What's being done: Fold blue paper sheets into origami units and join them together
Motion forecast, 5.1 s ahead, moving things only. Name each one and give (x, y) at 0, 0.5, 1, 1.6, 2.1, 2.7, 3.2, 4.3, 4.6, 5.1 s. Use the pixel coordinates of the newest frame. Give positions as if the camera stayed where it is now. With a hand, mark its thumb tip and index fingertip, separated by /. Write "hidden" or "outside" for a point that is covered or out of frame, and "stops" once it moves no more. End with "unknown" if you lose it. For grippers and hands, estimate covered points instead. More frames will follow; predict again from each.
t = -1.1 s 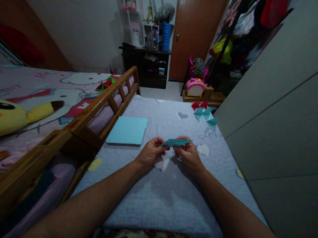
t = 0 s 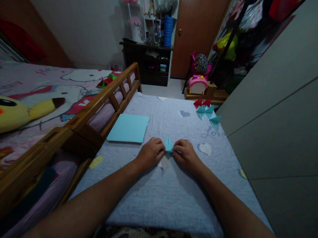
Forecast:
left hand: (163, 151)/(164, 152) (164, 147)/(162, 150) (164, 146)/(162, 148) (166, 149)/(166, 150) (169, 155)/(172, 154) (167, 157)/(171, 153) (169, 156)/(171, 155) (168, 157)/(171, 155) (168, 157)/(174, 153) (167, 157)/(172, 155)
right hand: (173, 153)/(171, 153) (171, 146)/(172, 150) (172, 146)/(173, 149) (171, 146)/(173, 150) (172, 147)/(169, 146) (174, 150)/(167, 145) (175, 149)/(168, 144) (172, 154)/(167, 144) (175, 146)/(170, 139) (168, 140)/(169, 131)

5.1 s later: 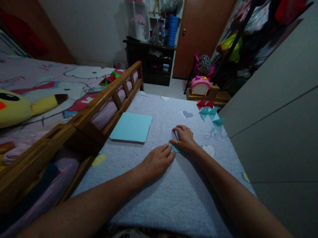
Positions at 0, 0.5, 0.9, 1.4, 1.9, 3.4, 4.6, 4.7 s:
left hand: (170, 157)/(175, 156) (171, 157)/(174, 156) (170, 157)/(174, 155) (165, 160)/(166, 160) (163, 161)/(165, 160) (169, 150)/(171, 151) stops
right hand: (170, 140)/(172, 131) (170, 135)/(172, 130) (176, 148)/(174, 150) (175, 149)/(173, 148) (182, 151)/(176, 142) (177, 151)/(175, 151) stops

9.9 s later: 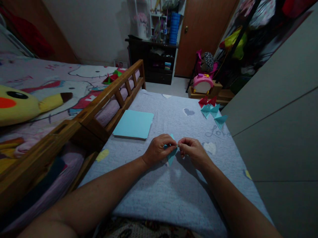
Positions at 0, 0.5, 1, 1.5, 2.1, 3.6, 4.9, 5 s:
folded blue origami unit: (173, 150) (173, 150) (173, 150) (173, 150) (173, 150) (173, 149) (173, 156) (173, 157)
left hand: (176, 146)/(176, 149) (176, 146)/(177, 148) (176, 146)/(176, 149) (177, 146)/(176, 149) (176, 146)/(177, 148) (173, 148)/(173, 147) (176, 152)/(181, 142) (176, 154)/(181, 138)
right hand: (177, 144)/(178, 147) (177, 144)/(178, 148) (177, 145)/(179, 147) (178, 148)/(178, 148) (180, 147)/(179, 149) (176, 146)/(175, 147) (178, 151)/(173, 141) (178, 152)/(172, 146)

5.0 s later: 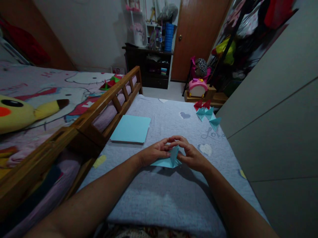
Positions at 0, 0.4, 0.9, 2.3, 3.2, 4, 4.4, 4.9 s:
folded blue origami unit: (170, 159) (184, 141) (199, 135) (207, 116) (199, 134) (206, 118) (203, 122) (204, 122)
left hand: (172, 156)/(177, 140) (168, 141)/(170, 134) (169, 147)/(171, 138) (169, 151)/(172, 145) stops
right hand: (174, 154)/(168, 149) (190, 139)/(189, 140) (202, 135)/(202, 131) (211, 117)/(209, 119) (201, 131)/(200, 133) (210, 119)/(207, 117) (207, 122)/(204, 120) (208, 122)/(205, 121)

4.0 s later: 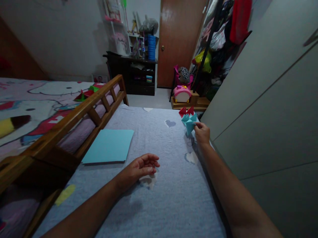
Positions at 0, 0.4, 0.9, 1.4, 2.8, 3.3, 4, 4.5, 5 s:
left hand: (154, 170)/(157, 160) (153, 170)/(157, 160) (153, 170)/(157, 160) (153, 170)/(157, 161) (152, 171)/(157, 161) (152, 171)/(157, 161) (153, 172)/(157, 162) (153, 173)/(157, 162) (134, 147)/(137, 143)
right hand: (194, 125)/(192, 124) (192, 129)/(189, 126) (193, 129)/(191, 127) (192, 130)/(189, 129) (194, 127)/(193, 127) (186, 133)/(186, 131) (189, 132)/(186, 131) (183, 134)/(184, 133) (160, 171)/(156, 162)

